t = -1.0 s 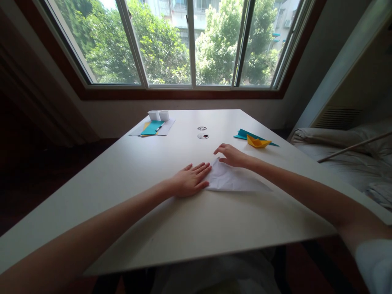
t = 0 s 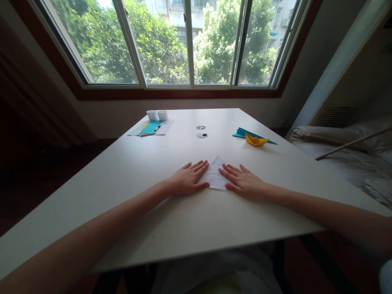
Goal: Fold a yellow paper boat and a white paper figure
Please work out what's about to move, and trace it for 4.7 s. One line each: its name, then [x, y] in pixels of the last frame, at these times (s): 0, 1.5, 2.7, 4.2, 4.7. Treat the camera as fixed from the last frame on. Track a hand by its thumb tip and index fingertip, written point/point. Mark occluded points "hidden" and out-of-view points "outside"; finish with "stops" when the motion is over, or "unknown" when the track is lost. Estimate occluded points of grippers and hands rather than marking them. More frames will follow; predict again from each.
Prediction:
white sheet of paper: [216, 176] [208, 156] [203, 164] [208, 161] [207, 164]
right hand: [226, 187]/[218, 171] [229, 163]/[230, 156] [223, 180]/[224, 165] [230, 158]/[226, 151] [228, 157]/[225, 152]

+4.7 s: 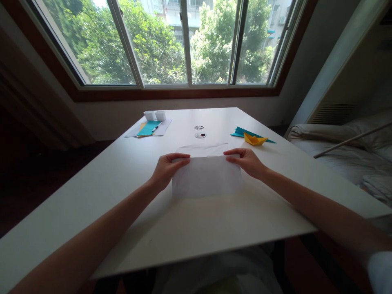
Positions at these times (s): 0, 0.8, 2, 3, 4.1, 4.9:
white sheet of paper: [206, 167] [211, 176] [206, 158] [208, 166] [208, 166] [217, 177]
left hand: [191, 160]/[190, 156] [191, 164]/[189, 161] [190, 157]/[189, 148] [196, 160]/[193, 156] [197, 159]/[196, 158] [202, 166]/[202, 165]
right hand: [227, 159]/[224, 154] [237, 144]/[225, 145] [230, 157]/[226, 147] [226, 160]/[223, 154] [218, 165]/[215, 155] [222, 154]/[220, 141]

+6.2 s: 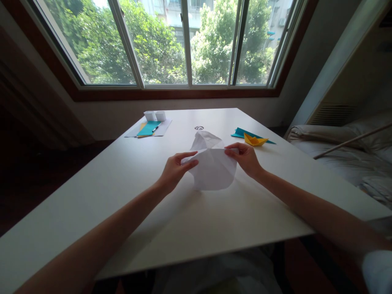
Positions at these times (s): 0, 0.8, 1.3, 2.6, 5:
white sheet of paper: [211, 161] [211, 176] [210, 187] [217, 197] [213, 171]
left hand: [199, 161]/[198, 153] [202, 164]/[203, 164] [205, 162]/[203, 169] [210, 171]/[208, 170] [206, 159]/[215, 168]
right hand: [226, 152]/[225, 150] [220, 163]/[216, 165] [217, 175]/[212, 176] [211, 174]/[211, 172] [214, 174]/[208, 174]

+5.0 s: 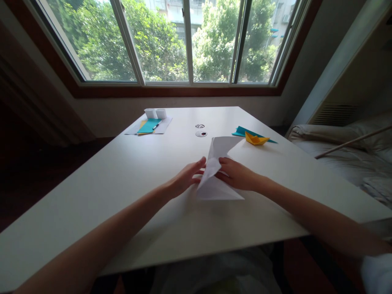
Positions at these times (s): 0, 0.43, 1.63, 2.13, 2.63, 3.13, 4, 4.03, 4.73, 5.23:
white sheet of paper: [213, 171] [202, 185] [206, 191] [204, 185] [206, 177] [204, 173] [206, 186] [206, 186] [209, 189] [209, 189]
right hand: [215, 174]/[208, 174] [213, 190]/[205, 178] [213, 188]/[207, 181] [226, 177]/[226, 163] [226, 172]/[228, 161] [229, 171]/[229, 163] [224, 177]/[226, 177] [223, 178]/[224, 176] [212, 181]/[206, 172] [214, 183]/[210, 173]

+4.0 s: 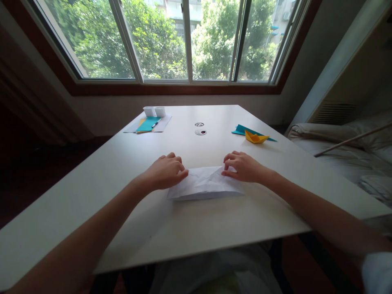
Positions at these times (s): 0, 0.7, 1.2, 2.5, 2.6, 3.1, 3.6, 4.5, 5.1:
white sheet of paper: [206, 183] [209, 186] [209, 186] [217, 188] [215, 179] [209, 177] [209, 172] [220, 188] [220, 191]
left hand: [189, 172]/[185, 177] [205, 180]/[206, 170] [205, 181]/[202, 169] [206, 187]/[212, 176] [207, 187]/[209, 173] [195, 164]/[194, 160] [197, 173]/[197, 159] [191, 177]/[205, 179] [212, 191]/[210, 184]
right hand: [223, 174]/[225, 172] [213, 178]/[206, 168] [215, 180]/[211, 170] [223, 165]/[216, 162] [222, 165]/[216, 160] [219, 175]/[212, 169] [220, 173]/[222, 157] [225, 172]/[219, 172] [221, 178]/[216, 178]

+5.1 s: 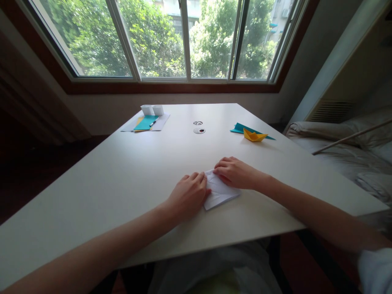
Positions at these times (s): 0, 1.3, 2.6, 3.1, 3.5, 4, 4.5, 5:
white sheet of paper: [218, 189] [215, 188] [213, 172] [213, 181] [212, 182] [209, 157] [207, 150] [209, 146]
left hand: [211, 190]/[208, 182] [214, 198]/[207, 177] [199, 178]/[206, 174] [191, 176]/[204, 176] [190, 176]/[203, 177] [186, 159]/[191, 148] [188, 155]/[187, 142] [182, 153]/[183, 147]
right hand: [219, 176]/[215, 176] [216, 188]/[210, 171] [224, 187]/[213, 193] [226, 193]/[214, 182] [226, 190]/[216, 182] [226, 155]/[224, 155] [233, 143]/[231, 145] [239, 136]/[229, 138]

